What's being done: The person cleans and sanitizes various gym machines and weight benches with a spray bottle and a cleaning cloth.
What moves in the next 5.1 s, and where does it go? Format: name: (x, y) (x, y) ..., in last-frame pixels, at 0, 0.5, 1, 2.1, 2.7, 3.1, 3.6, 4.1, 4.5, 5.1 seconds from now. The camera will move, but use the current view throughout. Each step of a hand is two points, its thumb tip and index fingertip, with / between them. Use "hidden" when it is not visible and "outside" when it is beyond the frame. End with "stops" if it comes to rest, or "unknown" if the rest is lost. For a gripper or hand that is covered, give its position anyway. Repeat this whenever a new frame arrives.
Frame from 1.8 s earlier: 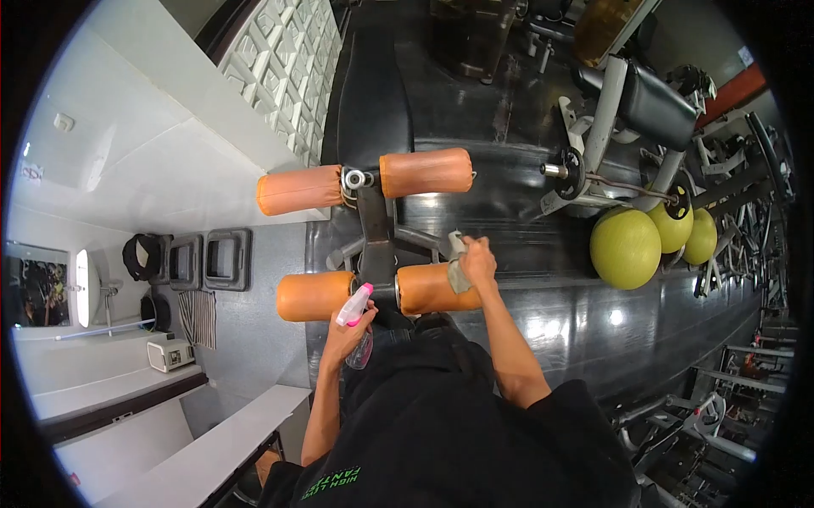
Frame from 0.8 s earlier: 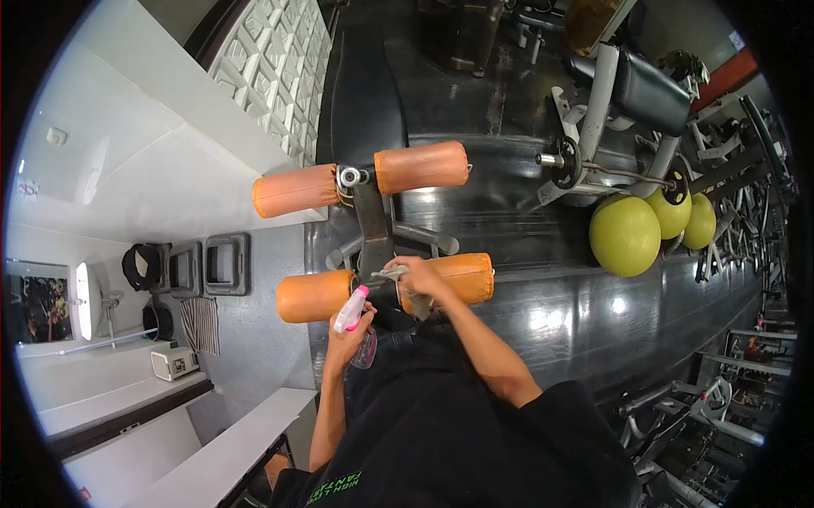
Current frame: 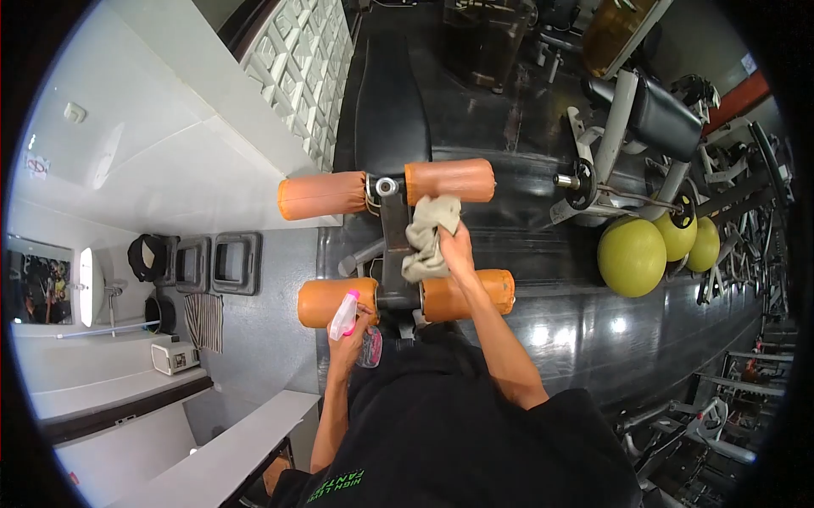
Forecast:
clear spray bottle with pink and white nozzle: (357, 330) (301, 297) (277, 287) (256, 255) (257, 240) (250, 246) (252, 254) (261, 255) (263, 254) (270, 253)
beige cleaning cloth: (430, 236) (375, 194) (392, 190) (299, 194) (286, 231) (323, 178) (340, 172) (326, 170) (308, 177) (335, 174)
left hand: (368, 315)/(368, 310) (311, 283)/(308, 276) (287, 274)/(286, 270) (263, 243)/(264, 240) (264, 228)/(265, 225) (255, 232)/(257, 230) (256, 242)/(258, 240) (273, 244)/(273, 239) (274, 245)/(274, 239) (284, 247)/(284, 241)
right hand: (436, 229)/(433, 218) (382, 211)/(366, 189) (404, 190)/(401, 172) (285, 203)/(291, 201) (290, 225)/(289, 217) (305, 199)/(303, 188) (326, 185)/(328, 174) (334, 183)/(343, 172) (316, 173)/(319, 166) (337, 176)/(343, 169)

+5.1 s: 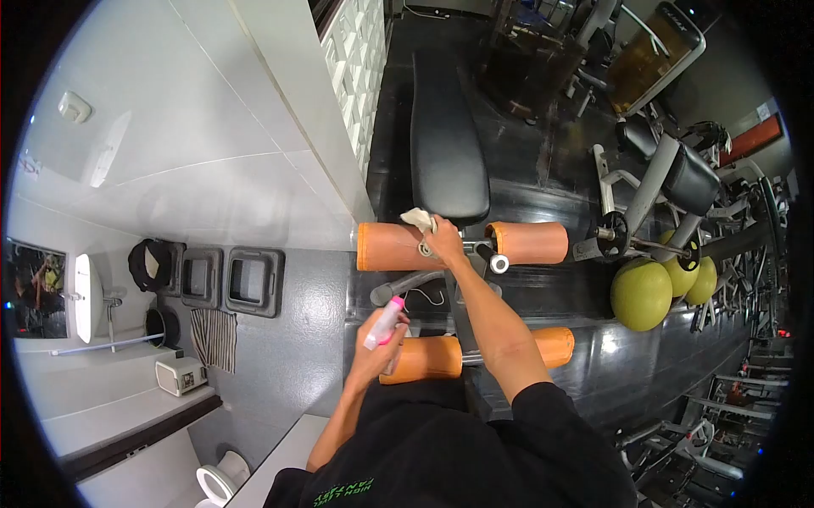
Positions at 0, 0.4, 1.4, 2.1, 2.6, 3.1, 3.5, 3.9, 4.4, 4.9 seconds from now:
clear spray bottle with pink and white nozzle: (385, 334) (483, 339) (446, 323) (381, 336) (404, 350) (419, 354) (419, 364) (418, 370) (374, 369) (362, 356)
beige cleaning cloth: (420, 226) (413, 232) (415, 222) (395, 271) (476, 266) (466, 308) (463, 299) (455, 305) (482, 308) (477, 380)
left hand: (404, 329)/(403, 322) (515, 362)/(498, 330) (483, 339)/(455, 318) (402, 330)/(397, 329) (422, 343)/(419, 341) (436, 345)/(431, 343) (433, 352)/(428, 351) (432, 357)/(427, 356) (389, 359)/(385, 356) (381, 349)/(379, 346)
right hand: (424, 229)/(428, 220) (428, 255)/(425, 233) (425, 236)/(422, 220) (403, 264)/(390, 257) (483, 277)/(489, 261) (472, 305)/(464, 298) (471, 313)/(472, 300) (466, 315)/(461, 303) (486, 296)/(485, 283) (485, 375)/(485, 366)

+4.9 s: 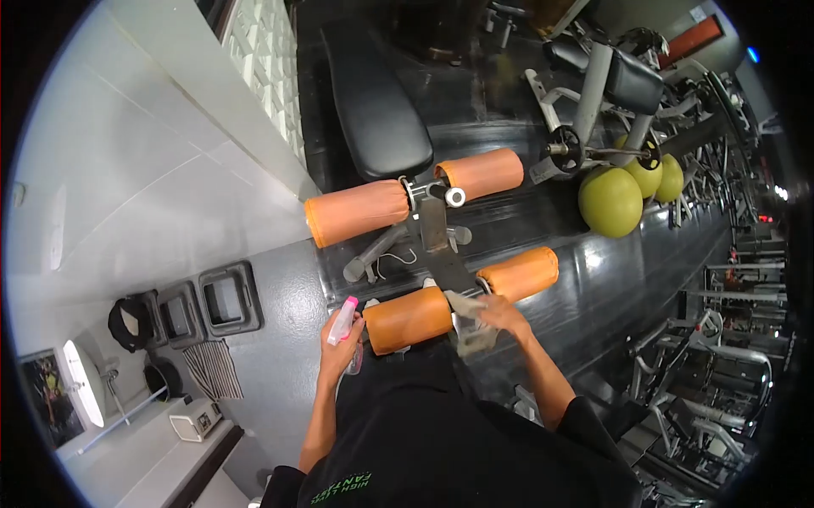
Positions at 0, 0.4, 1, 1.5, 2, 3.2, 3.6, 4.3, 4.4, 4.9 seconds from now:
clear spray bottle with pink and white nozzle: (346, 333) (343, 335) (361, 356) (348, 339) (335, 330) (328, 329) (321, 326) (327, 323) (333, 322) (356, 320)
beige cleaning cloth: (471, 323) (457, 285) (473, 321) (470, 305) (400, 328) (422, 319) (416, 312) (403, 303) (383, 319) (392, 316)
left hand: (362, 319)/(359, 317) (361, 325)/(357, 322) (378, 350)/(374, 343) (366, 342)/(365, 327) (357, 327)/(357, 316) (349, 323)/(347, 321) (340, 320)/(338, 317) (350, 318)/(347, 314) (356, 316)/(355, 310) (379, 313)/(380, 305)
right hand: (477, 315)/(475, 306) (467, 304)/(463, 290) (485, 322)/(482, 311) (469, 317)/(478, 303) (417, 344)/(414, 326) (385, 328)/(379, 313) (428, 334)/(429, 310) (411, 337)/(408, 318) (396, 347)/(392, 327) (393, 339)/(402, 322)

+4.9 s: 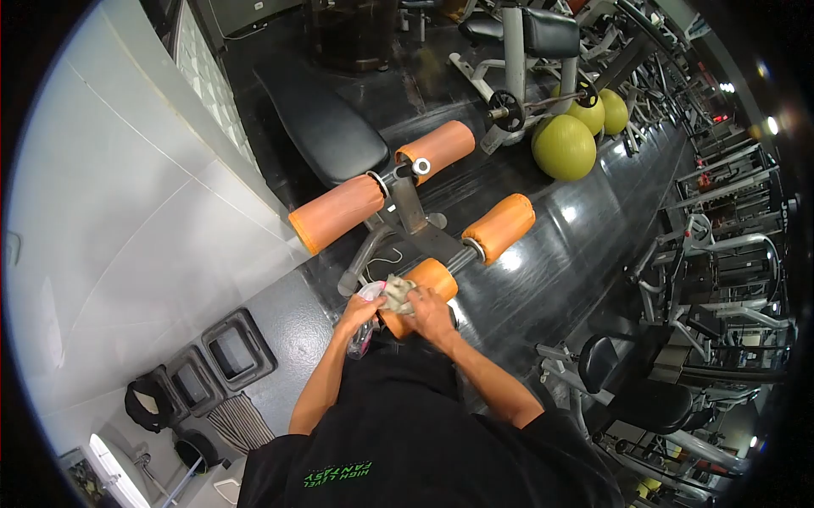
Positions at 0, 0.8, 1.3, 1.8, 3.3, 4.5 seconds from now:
clear spray bottle with pink and white nozzle: (366, 311) (373, 323) (363, 314) (363, 326) (357, 325) (358, 314)
beige cleaning cloth: (398, 295) (449, 279) (431, 283) (442, 271) (411, 296) (426, 263)
left hand: (385, 296)/(383, 291) (390, 317)/(385, 314) (379, 296)/(376, 293) (385, 311)/(380, 306) (378, 308)/(378, 299) (375, 296)/(374, 287)
right hand: (406, 317)/(410, 297) (443, 295)/(456, 281) (441, 298)/(451, 284) (448, 281)/(464, 265) (423, 311)/(420, 294) (437, 280)/(440, 258)

